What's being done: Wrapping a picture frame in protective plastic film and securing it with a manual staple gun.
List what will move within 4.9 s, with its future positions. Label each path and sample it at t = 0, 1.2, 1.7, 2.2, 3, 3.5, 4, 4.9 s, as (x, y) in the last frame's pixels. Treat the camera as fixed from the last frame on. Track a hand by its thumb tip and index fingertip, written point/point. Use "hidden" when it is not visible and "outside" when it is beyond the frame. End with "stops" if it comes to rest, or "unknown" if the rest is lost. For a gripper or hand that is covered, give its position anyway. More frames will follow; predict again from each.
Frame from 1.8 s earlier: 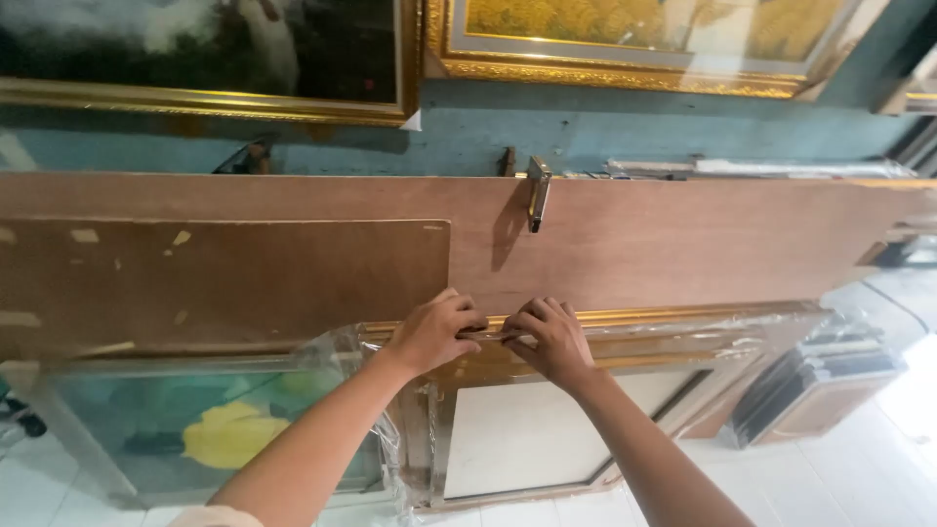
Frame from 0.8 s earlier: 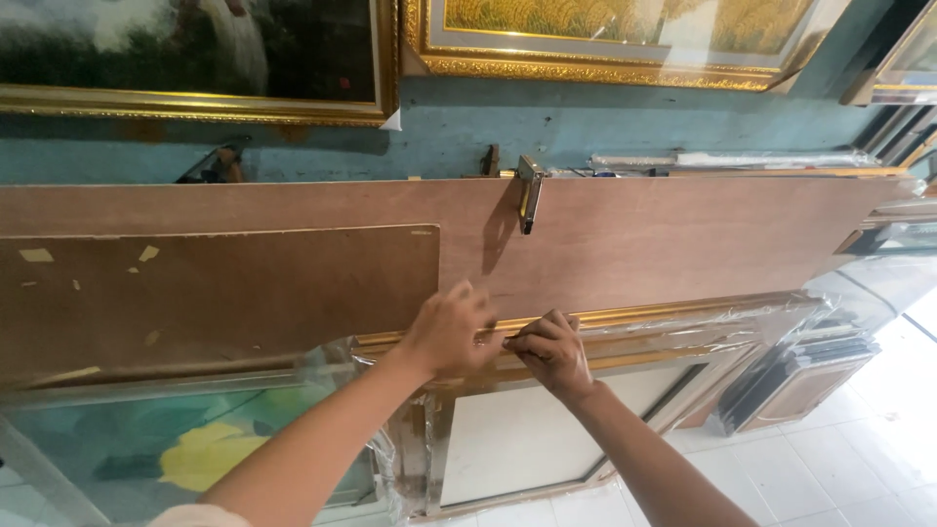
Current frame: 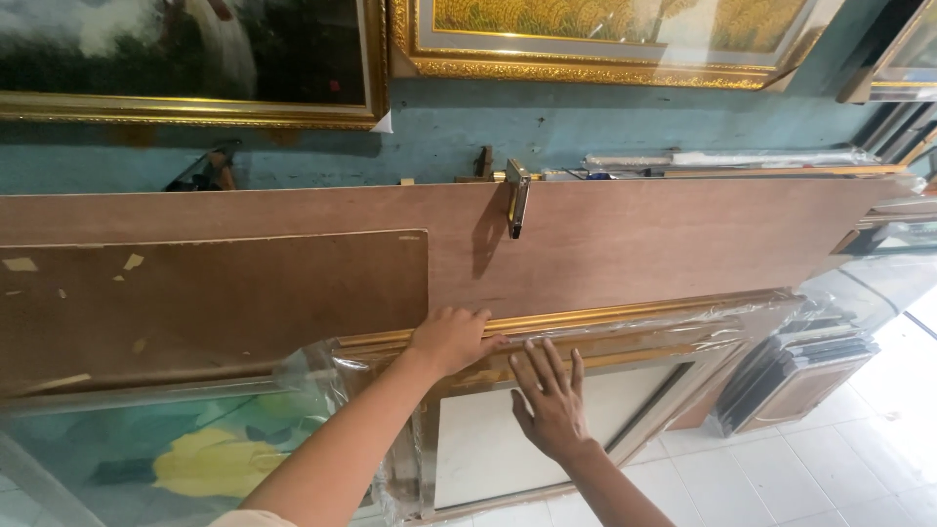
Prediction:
metal staple gun: (517, 198) (515, 188) (549, 234) (602, 306) (522, 355) (518, 354) (529, 369) (566, 366)
left hand: (510, 337)/(484, 323) (504, 332)/(482, 317) (506, 329)/(478, 322) (495, 330)/(494, 313) (495, 326)/(488, 303) (491, 330)/(490, 310) (494, 335)/(491, 316) (535, 336)/(518, 317)
right hand: (514, 389)/(511, 356) (515, 196)/(517, 209) (612, 211)/(552, 238) (656, 262)/(602, 280) (517, 381)/(532, 367) (496, 384)/(529, 356) (511, 392)/(530, 364) (550, 390)/(575, 373)

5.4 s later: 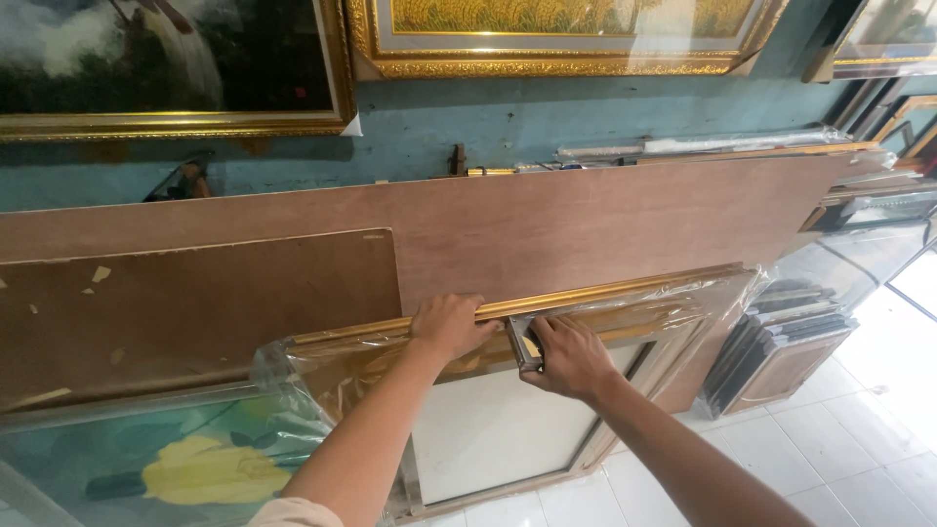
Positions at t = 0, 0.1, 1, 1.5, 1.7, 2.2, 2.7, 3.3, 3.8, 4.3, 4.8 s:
metal staple gun: (524, 343) (524, 343) (497, 222) (478, 151) (465, 181) (462, 193) stops
left hand: (495, 321)/(481, 310) (499, 320)/(480, 310) (432, 348)/(416, 327) (437, 342)/(416, 317) (435, 340)/(414, 322) (434, 340)/(412, 308) (264, 357)/(273, 333) (91, 433)/(100, 420) (337, 364)/(339, 319) (330, 377)/(348, 353) (373, 381)/(375, 348)
right hand: (517, 373)/(539, 340) (518, 375)/(536, 338) (467, 239)/(498, 227) (461, 157)/(480, 162) (439, 193)/(460, 192) (409, 248)/(417, 258) (385, 293)/(401, 298) (386, 303)/(403, 314) (366, 361)/(352, 334) (374, 374)/(370, 356) (401, 358)/(398, 351)

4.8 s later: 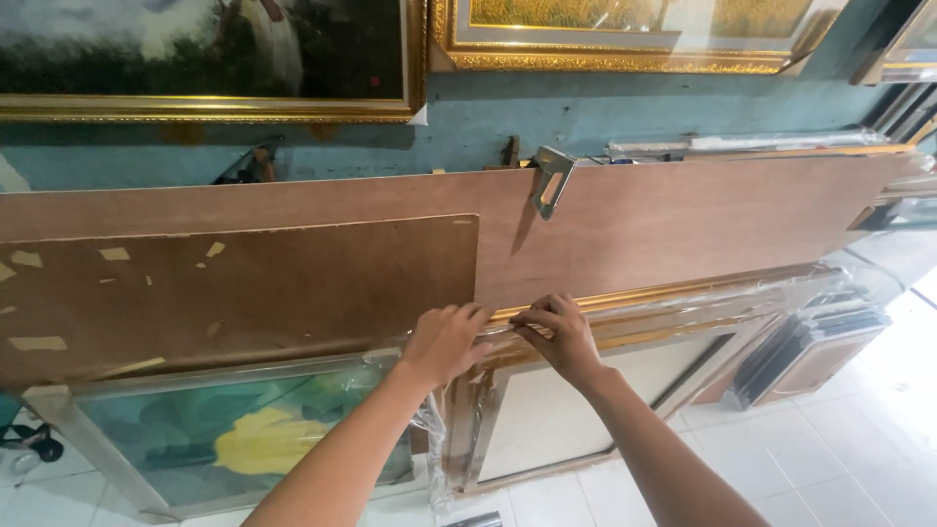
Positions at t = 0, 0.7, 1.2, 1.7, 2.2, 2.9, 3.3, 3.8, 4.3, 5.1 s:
left hand: (491, 350)/(489, 321) (485, 328)/(497, 314) (506, 330)/(498, 313) (503, 324)/(503, 301) (501, 312)/(498, 318) (501, 320)/(502, 323) (532, 298)/(508, 304) (529, 305)/(509, 293) (522, 308)/(510, 289) (522, 300)/(498, 285)
right hand: (517, 329)/(516, 322) (524, 327)/(524, 325) (522, 322)/(518, 317) (524, 310)/(523, 295) (524, 312)/(522, 309) (529, 316)/(528, 319) (529, 316)/(522, 318) (528, 355)/(513, 332) (560, 231)/(569, 216) (537, 168)/(546, 175)

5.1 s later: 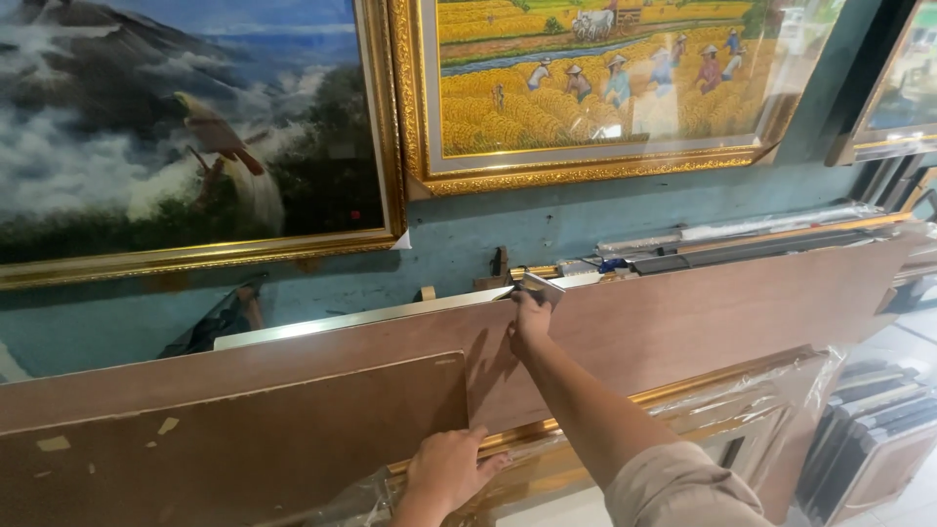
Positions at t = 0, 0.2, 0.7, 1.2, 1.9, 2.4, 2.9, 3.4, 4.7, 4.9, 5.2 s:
metal staple gun: (536, 290) (542, 282) (554, 370) (538, 492) (538, 486) (641, 526) (651, 495) (688, 526) outside outside outside
gold picture frame wrapped in plastic film: (615, 468) (615, 468) (615, 468) (615, 468) (615, 468) (615, 468) (615, 468) outside outside outside outside
left hand: (512, 459)/(485, 436) (512, 459)/(486, 439) (510, 464)/(487, 447) (506, 461)/(491, 441) (505, 464)/(490, 444) (509, 473)/(472, 438) (503, 473)/(457, 452) (593, 514)/(575, 522) outside/(907, 382) outside outside
right hand: (517, 293)/(529, 296) (545, 263)/(545, 288) (563, 373)/(561, 377) outside/(553, 490) (534, 523)/(547, 476) (650, 493)/(649, 498) (689, 466)/(661, 476) (712, 501)/(704, 511) outside outside outside

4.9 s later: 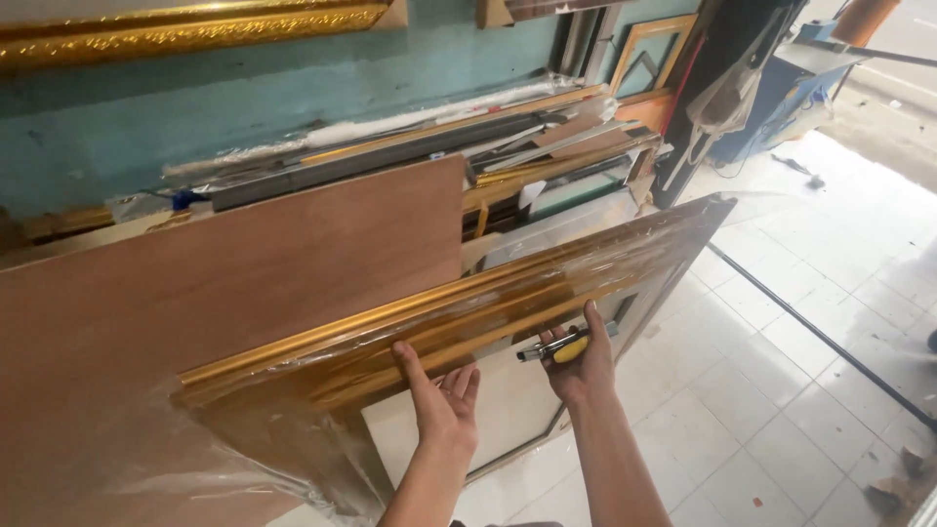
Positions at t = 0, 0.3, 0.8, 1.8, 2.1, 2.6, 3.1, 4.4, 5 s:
metal staple gun: (561, 346) (598, 305) (600, 279) (607, 98) (539, 143) (539, 158) stops
gold picture frame wrapped in plastic film: (483, 386) (535, 344) (563, 313) (536, 265) (538, 256) (547, 257) (548, 267) (529, 305) (529, 305)
left hand: (395, 348)/(434, 365) (468, 297)/(494, 320) (490, 273)/(508, 300) (568, 192)/(529, 185) (563, 187)/(531, 193) (562, 185)/(531, 191) (480, 246)/(454, 207) (365, 299)/(343, 258) (352, 299)/(351, 296)
right hand: (589, 303)/(574, 315) (620, 272)/(607, 278) (617, 253)/(609, 256) (594, 120)/(610, 111) (537, 166)/(536, 153) (516, 167)/(508, 156) (524, 180)/(515, 194) (387, 291)/(385, 264) (387, 286)/(379, 279)

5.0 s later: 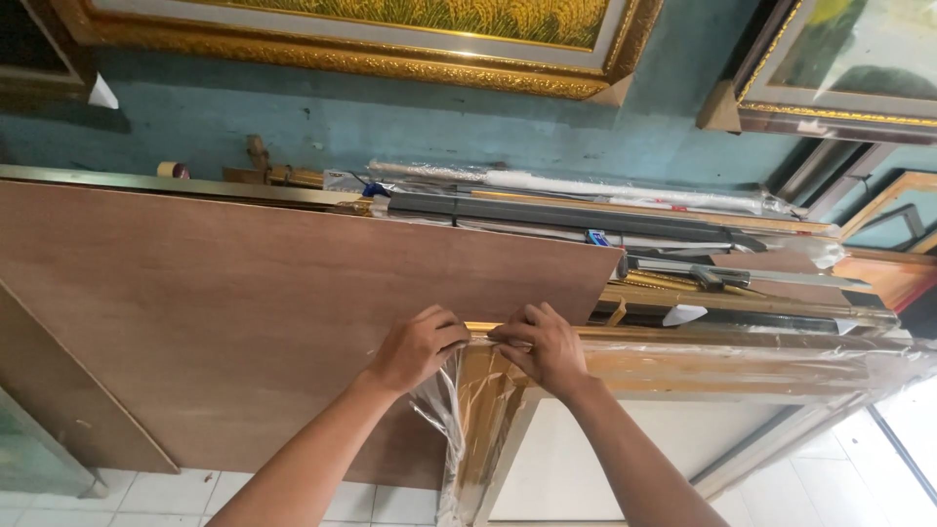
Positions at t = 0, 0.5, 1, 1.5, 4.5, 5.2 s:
metal staple gun: (717, 278) (717, 278) (717, 278) (717, 278) (744, 209) (506, 388)
left hand: (462, 344)/(463, 341) (471, 359)/(451, 350) (459, 349)/(459, 348) (459, 350)/(456, 360) (471, 349)/(468, 334) (476, 358)/(490, 349)
right hand: (500, 348)/(495, 338) (488, 356)/(498, 352) (494, 349)/(499, 345) (498, 352)/(499, 351) (744, 221)/(733, 210) (494, 414)/(513, 390)

